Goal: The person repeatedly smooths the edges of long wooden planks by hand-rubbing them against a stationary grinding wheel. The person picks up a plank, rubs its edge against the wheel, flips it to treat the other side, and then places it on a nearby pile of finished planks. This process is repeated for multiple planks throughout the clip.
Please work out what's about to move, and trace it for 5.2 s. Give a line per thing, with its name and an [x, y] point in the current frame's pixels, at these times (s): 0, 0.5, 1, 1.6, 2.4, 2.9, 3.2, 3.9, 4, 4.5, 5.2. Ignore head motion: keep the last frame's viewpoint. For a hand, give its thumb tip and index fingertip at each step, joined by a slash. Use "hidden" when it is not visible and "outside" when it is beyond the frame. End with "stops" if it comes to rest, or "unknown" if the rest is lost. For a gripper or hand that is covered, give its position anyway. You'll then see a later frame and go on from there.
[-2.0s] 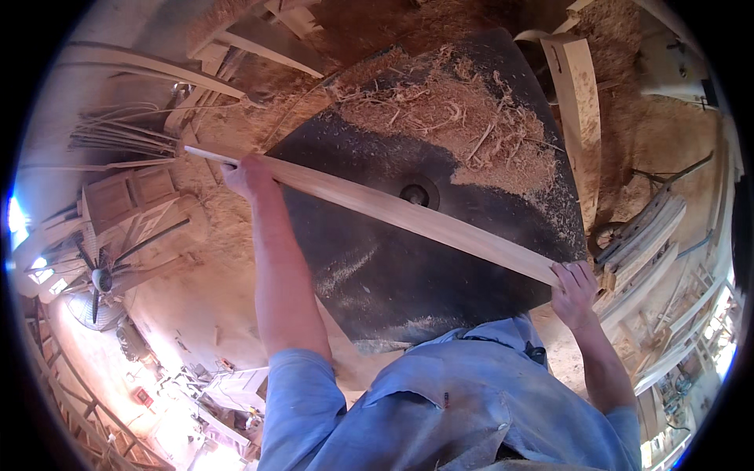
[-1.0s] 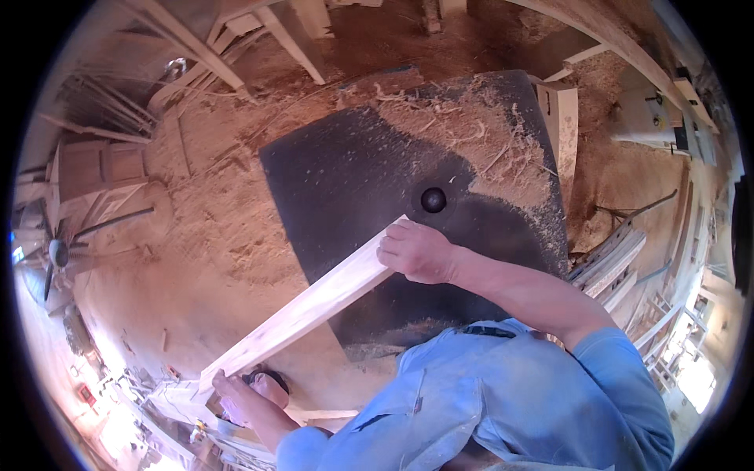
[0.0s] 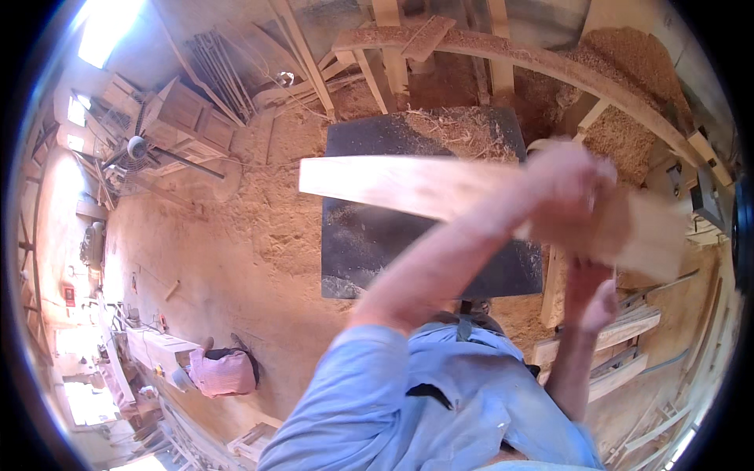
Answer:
pale smooth wooden plank: [483, 195] [453, 266] [458, 239] [482, 298] [474, 273] [458, 226] [449, 203] [402, 160] [394, 154] [356, 136] [382, 203]
left hand: [571, 197]/[586, 185] [400, 228]/[363, 214] [409, 175]/[385, 154] [470, 246]/[435, 224] [451, 219]/[421, 195] [402, 162]/[390, 144] [376, 142]/[368, 127] [366, 133]/[351, 124] [365, 133]/[351, 127] [321, 127]/[314, 129] [370, 198]/[354, 179]
right hand: [605, 280]/[600, 232] [552, 347]/[544, 346] [531, 373]/[537, 352] [552, 426]/[555, 411] [556, 407]/[557, 393] [541, 362]/[546, 347] [533, 332]/[537, 316] [490, 246]/[490, 230] [481, 232]/[480, 216] [410, 178]/[410, 173] [440, 296]/[447, 277]

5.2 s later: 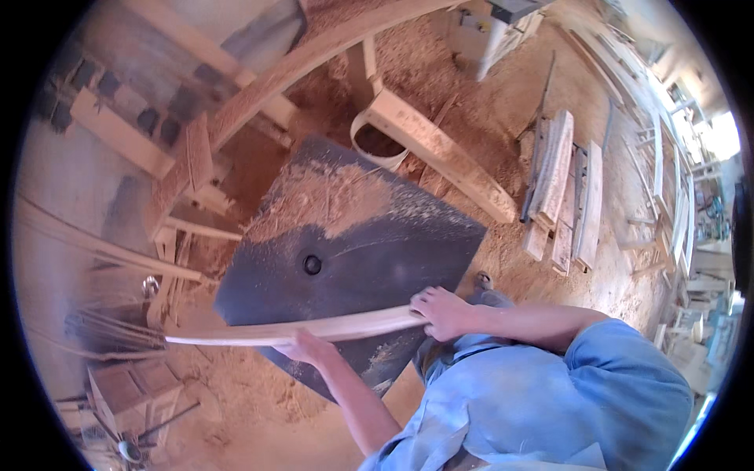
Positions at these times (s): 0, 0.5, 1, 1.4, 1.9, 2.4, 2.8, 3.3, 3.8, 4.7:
pale smooth wooden plank: [309, 331] [464, 203] [594, 198] [596, 209] [595, 200] stops
knotty plank with dark stripes: [565, 218] [565, 218] [565, 218] [565, 218] [568, 207] [589, 209] [627, 246] [600, 224] [433, 265] [330, 279]
left hand: [297, 329]/[271, 328] [480, 251]/[441, 215] [465, 309]/[455, 285] [443, 336]/[431, 314] [440, 369]/[424, 353] [464, 317]/[460, 305] [576, 258]/[567, 254] [579, 221]/[579, 227] [425, 266]/[426, 259] [233, 273]/[213, 282]
right hand: [425, 326]/[413, 309] [530, 325]/[524, 277] [579, 281]/[592, 266] [562, 265]/[577, 256] [536, 254]/[555, 242] [566, 257]/[578, 247] [625, 317]/[613, 297] [638, 326]/[621, 311] [576, 290]/[564, 275] [504, 274]/[488, 264]

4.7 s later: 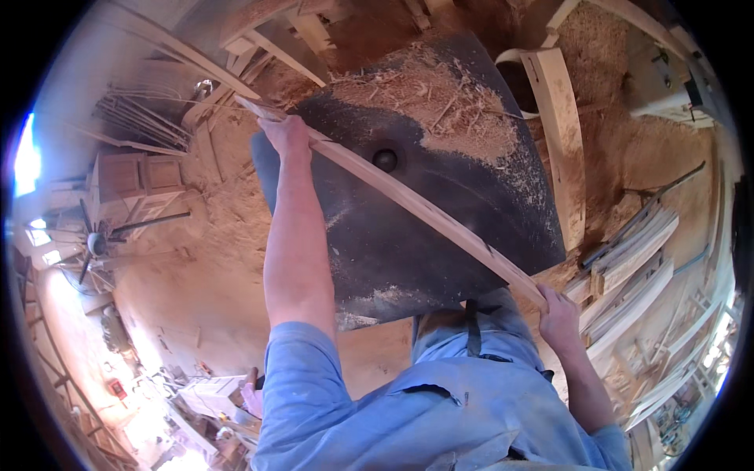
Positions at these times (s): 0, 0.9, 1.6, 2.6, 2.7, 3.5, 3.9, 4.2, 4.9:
knotty plank with dark stripes: [398, 193] [494, 273] [483, 261] [371, 176] [352, 169] [295, 260] [248, 292] [78, 297] [452, 239]
left hand: [293, 120]/[265, 117] [452, 224]/[408, 214] [428, 202]/[393, 187] [251, 131]/[241, 125] [237, 135]/[231, 131] [222, 320]/[221, 320] [169, 355]/[171, 352] unknown
right hand: [545, 309]/[541, 288] [594, 371]/[595, 360] [594, 362]/[594, 350] [537, 264]/[532, 245] [527, 246]/[519, 227] [359, 214]/[355, 208] [388, 260]/[362, 245] [459, 251]/[457, 213] [608, 311]/[602, 293]

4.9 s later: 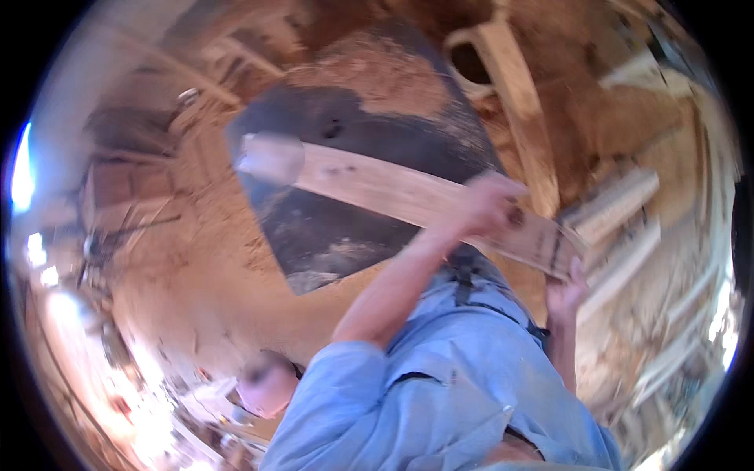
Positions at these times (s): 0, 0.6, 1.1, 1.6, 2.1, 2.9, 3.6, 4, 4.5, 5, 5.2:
knotty plank with dark stripes: [412, 197] [404, 185] [413, 176] [459, 226] [443, 208] [344, 115] [275, 97] [248, 154] [248, 219] [273, 163] [379, 128]
left hand: [506, 219]/[521, 193] [315, 141]/[291, 131] [327, 128]/[300, 119] [418, 180]/[372, 168] [389, 165]/[348, 155] [275, 99]/[258, 90] [205, 125]/[198, 123] [176, 242]/[174, 239] [226, 278]/[228, 274] [228, 169]/[231, 162] [320, 115]/[323, 98]
right hand: [577, 259]/[570, 243] [554, 281]/[572, 266] [543, 303]/[542, 288] [574, 342]/[576, 329] [572, 327]/[572, 317] [500, 241]/[497, 223] [417, 155]/[404, 136] [338, 144]/[326, 133] [349, 198]/[333, 187] [425, 222]/[416, 170] [488, 271]/[513, 228]

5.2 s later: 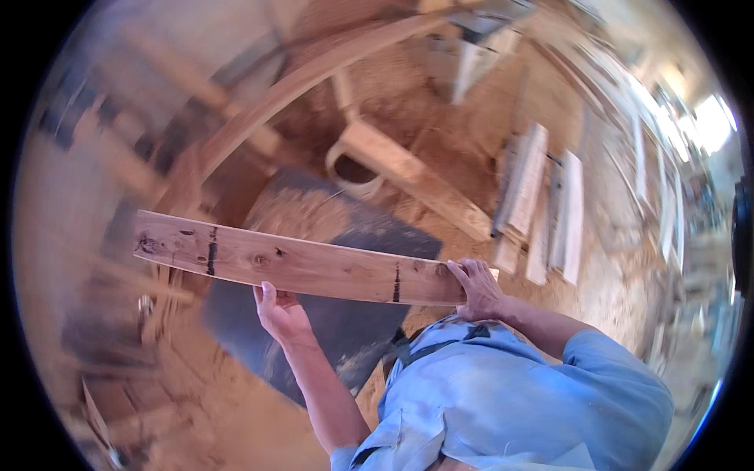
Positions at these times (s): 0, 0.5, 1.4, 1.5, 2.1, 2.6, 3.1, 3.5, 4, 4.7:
knotty plank with dark stripes: [306, 267] [550, 176] [578, 215] [579, 215] [573, 211] [569, 202] stops
pale streaked wooden plank: [540, 235] [540, 235] [540, 235] [540, 235] [540, 235] [557, 211] [583, 208] [620, 205] [510, 195] [274, 303]
left hand: [263, 283]/[257, 270] [560, 212]/[550, 199] [414, 341]/[401, 336] [423, 342]/[405, 331] [427, 341]/[410, 329] [444, 332]/[424, 322] [457, 317]/[444, 305] [566, 241]/[559, 239] [469, 210]/[472, 209] [247, 291]/[232, 310]
right hand: [462, 306]/[451, 262] [553, 319]/[578, 289] [545, 270]/[569, 265] [547, 275]/[570, 264] [553, 269]/[571, 257] [516, 272]/[533, 258] [552, 266]/[554, 257] [621, 317]/[599, 296] [583, 310]/[568, 298] [475, 274]/[458, 263]

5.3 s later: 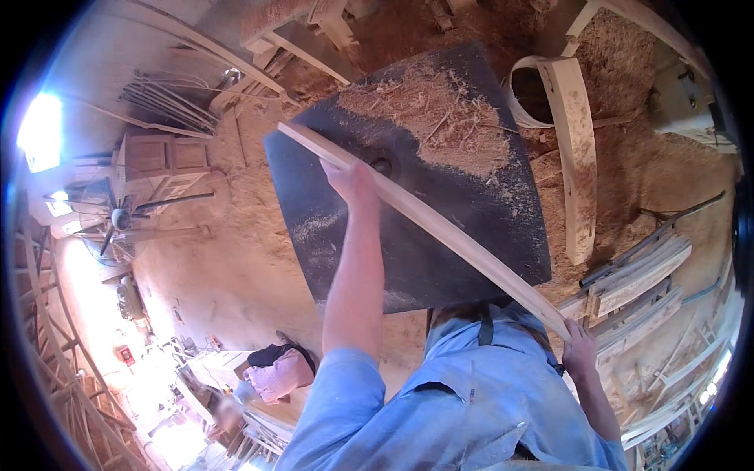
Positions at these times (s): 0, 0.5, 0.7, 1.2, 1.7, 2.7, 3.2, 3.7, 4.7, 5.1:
pale streaked wooden plank: [426, 218] [495, 273] [495, 271] [479, 252] [431, 216] [334, 182] [295, 255] [216, 301] [419, 228] [397, 224]
left hand: [354, 160]/[336, 146] [453, 231]/[410, 218] [456, 231]/[412, 217] [425, 208]/[391, 189] [350, 167]/[334, 154] [241, 182]/[242, 186] [241, 306]/[236, 304] [143, 354]/[142, 353] [406, 213]/[385, 192] [320, 168]/[305, 156]
right hand: [570, 340]/[568, 320] [604, 371]/[603, 359] [604, 371]/[603, 358] [603, 356]/[603, 341] [582, 325]/[582, 308] [474, 183]/[464, 177] [358, 207]/[350, 207] [387, 276]/[359, 262] [569, 329]/[571, 317] [550, 347]/[557, 321]

